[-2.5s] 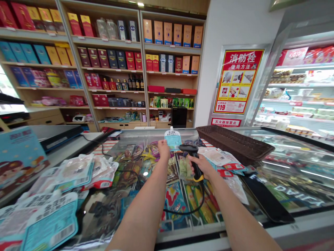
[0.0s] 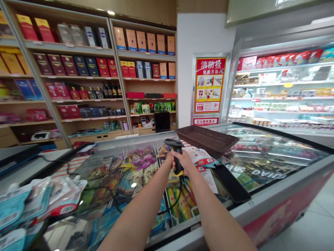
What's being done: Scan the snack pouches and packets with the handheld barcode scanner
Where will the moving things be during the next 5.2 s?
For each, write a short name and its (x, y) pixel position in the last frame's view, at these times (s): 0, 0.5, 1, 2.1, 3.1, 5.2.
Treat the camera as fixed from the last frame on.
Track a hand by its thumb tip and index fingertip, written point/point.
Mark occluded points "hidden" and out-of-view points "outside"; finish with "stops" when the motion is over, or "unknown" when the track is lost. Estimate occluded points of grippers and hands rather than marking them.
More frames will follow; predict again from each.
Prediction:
black and yellow barcode scanner: (177, 153) (178, 153) (174, 160) (169, 163) (82, 191) (173, 155)
clear flat snack packet: hidden (171, 150) (153, 149) (150, 152) hidden (10, 200)
right hand: (169, 151)/(173, 155) (171, 150)/(174, 152) (166, 159)/(170, 160) (162, 161)/(165, 162) (63, 194)/(80, 191) (168, 150)/(166, 152)

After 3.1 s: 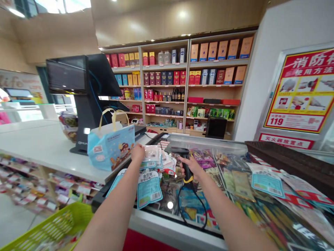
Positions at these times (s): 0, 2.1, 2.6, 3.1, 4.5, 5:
black and yellow barcode scanner: (185, 161) (265, 163) (258, 166) (256, 169) (255, 176) (225, 166)
blue spouted snack pouch: (267, 183) hidden (234, 172) (219, 150) (221, 150) (198, 146)
right hand: (179, 158)/(182, 161) (261, 156)/(253, 157) (252, 160)/(249, 162) (248, 163)/(249, 169) (245, 172)/(251, 176) (217, 162)/(220, 165)

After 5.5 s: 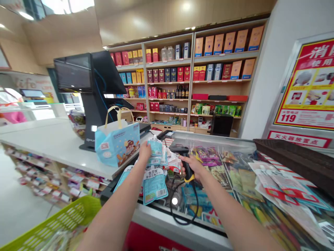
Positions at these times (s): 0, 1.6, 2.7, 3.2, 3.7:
black and yellow barcode scanner: (184, 160) (271, 162) (262, 170) (256, 168) (211, 161)
red and white spouted pouch: (272, 183) (243, 155) (227, 147) (205, 145) (180, 143)
right hand: (178, 157)/(181, 160) (263, 155)/(265, 160) (252, 166)/(257, 169) (247, 163)/(248, 165) (204, 157)/(207, 160)

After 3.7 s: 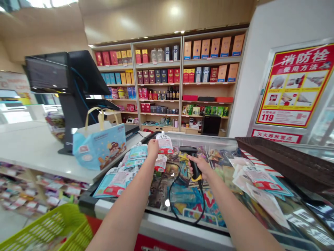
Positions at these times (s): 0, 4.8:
red and white spouted pouch: (164, 144) (138, 150)
red and white spouted pouch: (261, 179) (173, 146)
left hand: (157, 140)/(158, 141) (167, 139)/(169, 142)

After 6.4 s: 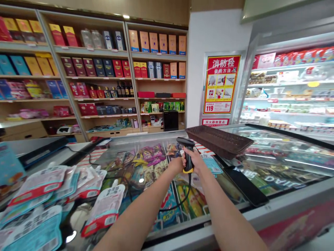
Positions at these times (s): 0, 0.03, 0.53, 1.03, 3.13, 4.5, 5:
black and yellow barcode scanner: (187, 152) (187, 152) (188, 153) (189, 153) (114, 177) (180, 155) (181, 154)
clear flat snack packet: hidden hidden hidden (184, 169) (89, 180) (75, 203) (75, 203)
right hand: (182, 148)/(183, 151) (182, 148)/(183, 151) (182, 149)/(183, 152) (184, 149)/(185, 151) (101, 178)/(111, 177) (174, 152)/(173, 155) (174, 151)/(176, 154)

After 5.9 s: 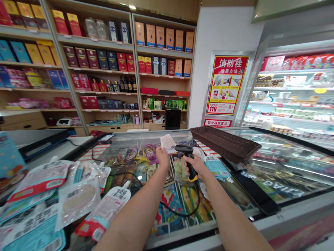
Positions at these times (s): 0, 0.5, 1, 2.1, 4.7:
black and yellow barcode scanner: (188, 159) (185, 160) (149, 165) (151, 162) (187, 161)
clear flat snack packet: (168, 144) (147, 146) (120, 150) (73, 179) (73, 179)
blue spouted snack pouch: (216, 167) (216, 167) (216, 167) (216, 167) (165, 146)
right hand: (181, 157)/(185, 160) (179, 157)/(181, 160) (140, 164)/(146, 166) (143, 158)/(147, 162) (180, 158)/(183, 161)

